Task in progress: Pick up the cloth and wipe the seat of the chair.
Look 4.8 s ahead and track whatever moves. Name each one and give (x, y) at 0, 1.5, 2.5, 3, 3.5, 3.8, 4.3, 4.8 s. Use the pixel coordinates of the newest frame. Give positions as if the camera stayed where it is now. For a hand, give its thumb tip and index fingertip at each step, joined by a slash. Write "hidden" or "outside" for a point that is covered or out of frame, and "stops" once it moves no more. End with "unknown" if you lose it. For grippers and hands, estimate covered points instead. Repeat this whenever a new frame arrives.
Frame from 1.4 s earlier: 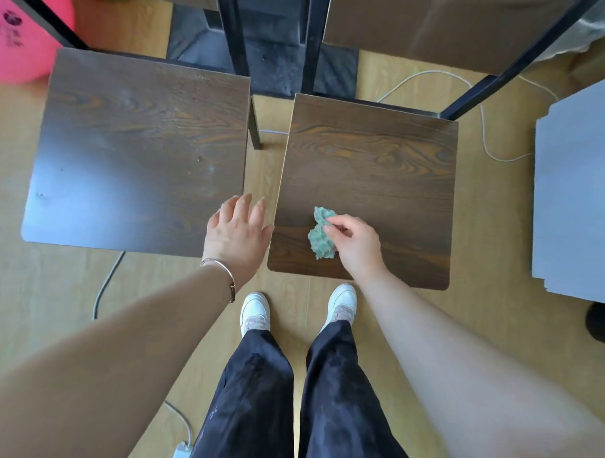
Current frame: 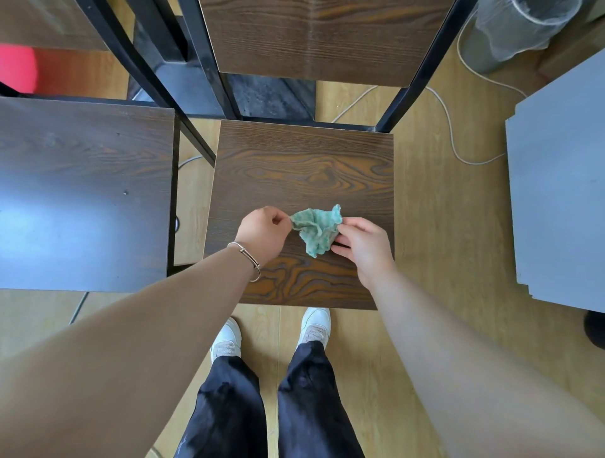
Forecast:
small green striped cloth: (318, 229) (311, 226) (281, 227) (355, 164) (359, 171) (313, 203) (249, 280) (224, 289)
left hand: (284, 217)/(286, 226) (269, 244)/(276, 241) (224, 231)/(210, 196) (225, 218)/(213, 184) (242, 211)/(232, 181) (230, 214)/(221, 187) (193, 246)/(187, 218) (177, 248)/(175, 215)
right hand: (340, 228)/(335, 223) (364, 233)/(356, 232) (280, 235)/(282, 217) (365, 160)/(361, 153) (359, 166)/(364, 165) (311, 204)/(315, 206) (249, 287)/(251, 286) (231, 294)/(229, 299)

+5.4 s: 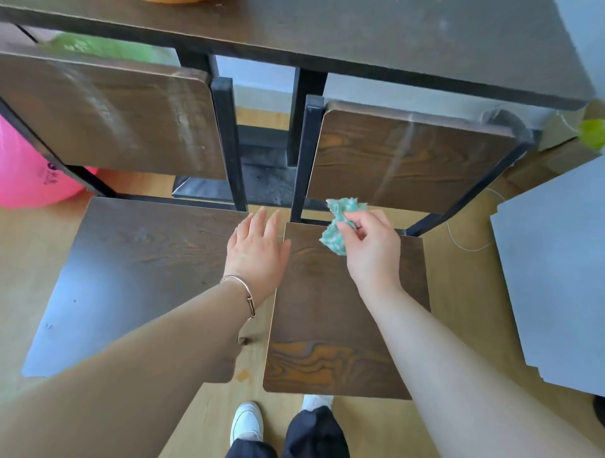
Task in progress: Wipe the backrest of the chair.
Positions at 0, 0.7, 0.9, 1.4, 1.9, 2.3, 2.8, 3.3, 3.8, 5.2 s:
small green striped cloth: (340, 224) (309, 138) (301, 173) (297, 215) (294, 191) (330, 95) (321, 143) (315, 175) (356, 115) (372, 174)
left hand: (285, 238)/(274, 211) (275, 223)/(259, 200) (267, 224)/(254, 203) (260, 236)/(252, 215) (266, 232)/(256, 210) (284, 226)/(273, 203) (288, 231)/(278, 209) (290, 220)/(278, 196) (326, 144)/(306, 101) (347, 200)/(337, 159)
right hand: (343, 221)/(346, 217) (306, 155)/(311, 141) (301, 182)/(304, 175) (298, 222)/(297, 218) (305, 184)/(306, 181) (344, 102)/(348, 91) (321, 164)/(322, 144) (320, 192)/(322, 173) (355, 130)/(360, 116) (372, 184)/(373, 175)

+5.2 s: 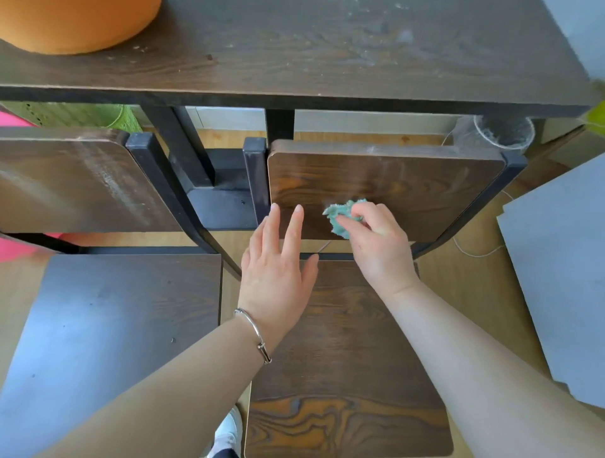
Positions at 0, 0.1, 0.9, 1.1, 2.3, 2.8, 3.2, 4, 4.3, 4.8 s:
small green striped cloth: (342, 216) (341, 233) (372, 191) (363, 233) (381, 242) (449, 180) (421, 232) (412, 235) (432, 223) (434, 225)
left hand: (312, 254)/(295, 208) (316, 258)/(299, 212) (330, 216)/(325, 160) (328, 218)/(323, 162) (351, 215)/(331, 158) (410, 213)/(380, 151) (401, 210)/(372, 153) (405, 207)/(373, 150) (402, 212)/(374, 152) (430, 222)/(411, 166)
right hand: (343, 228)/(344, 217) (339, 234)/(342, 234) (370, 210)/(373, 192) (365, 232)/(365, 228) (396, 276)/(386, 252) (454, 191)/(450, 179) (419, 232)/(430, 226) (417, 233)/(422, 236) (439, 219)/(444, 226) (435, 229)/(440, 227)

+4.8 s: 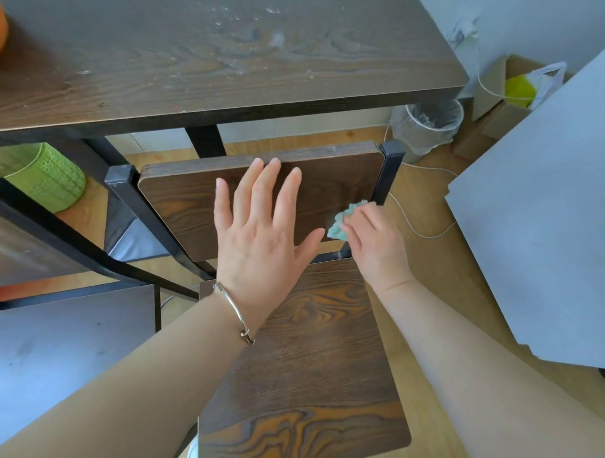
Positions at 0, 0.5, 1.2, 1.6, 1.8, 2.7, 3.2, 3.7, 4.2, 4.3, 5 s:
small green striped cloth: (345, 221) (363, 196) (359, 236) (342, 263) (339, 266) (245, 283) (211, 294) (191, 356) (151, 374) (151, 361) (298, 341)
left hand: (316, 223)/(287, 170) (318, 257)/(292, 209) (317, 281)/(295, 243) (301, 294)/(281, 257) (292, 301)/(272, 265) (185, 324)/(160, 292) (141, 348)/(113, 317) (128, 366)/(100, 331) (86, 370)/(49, 326) (96, 363)/(64, 317) (206, 367)/(186, 326)
right hand: (347, 226)/(351, 222) (372, 191)/(377, 193) (364, 234)/(366, 235) (348, 260)/(349, 256) (341, 264)/(346, 257) (248, 277)/(251, 267) (215, 291)/(215, 282) (190, 354)/(194, 355) (154, 357)/(156, 352) (157, 343)/(154, 338) (299, 348)/(310, 326)

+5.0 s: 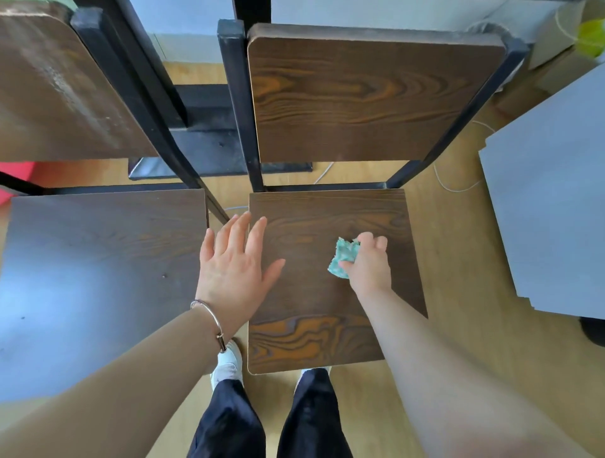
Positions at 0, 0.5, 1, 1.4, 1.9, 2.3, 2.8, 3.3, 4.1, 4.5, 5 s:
small green striped cloth: (344, 257) (345, 238) (357, 245) (365, 237) (584, 30) (496, 43) (285, 48) (229, 30) (313, 21) (486, 54) (354, 25)
left hand: (279, 257)/(258, 219) (279, 249)/(258, 212) (284, 245)/(262, 206) (314, 232)/(292, 191) (388, 107)/(357, 43) (376, 133)/(349, 79) (256, 130)/(222, 73) (196, 144)/(161, 87) (276, 132)/(250, 83) (328, 128)/(300, 84) (340, 134)/(310, 93)
right hand: (345, 263)/(357, 244) (341, 237)/(357, 227) (352, 248)/(357, 238) (367, 221)/(372, 222) (594, 3)/outside (501, 10)/(506, 19) outside (227, 13)/(225, 3) (311, 34)/(319, 3) (504, 20)/(499, 24) (355, 27)/(361, 4)

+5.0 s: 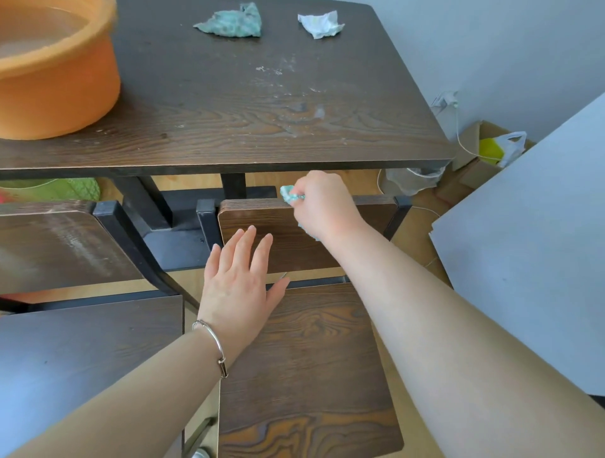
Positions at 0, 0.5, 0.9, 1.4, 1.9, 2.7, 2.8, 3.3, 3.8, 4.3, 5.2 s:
small green striped cloth: (291, 196) (402, 205) (409, 208) (375, 247) (292, 273) (295, 272) (267, 274) (205, 284) (298, 307) (339, 321) (333, 288)
left hand: (283, 274)/(263, 240) (308, 282)/(288, 244) (326, 285)/(305, 249) (312, 313)/(292, 279) (275, 324)/(255, 295) (236, 322)/(218, 291) (224, 327)/(207, 296) (195, 335)/(177, 304) (236, 340)/(220, 308) (277, 336)/(261, 305) (287, 330)/(274, 300)
right hand: (291, 199)/(295, 183) (406, 186)/(403, 180) (409, 197)/(407, 185) (383, 250)/(382, 238) (294, 281)/(292, 279) (300, 273)/(300, 268) (271, 276)/(272, 270) (214, 282)/(211, 276) (304, 302)/(307, 292) (343, 319)/(346, 317) (338, 285)/(335, 278)

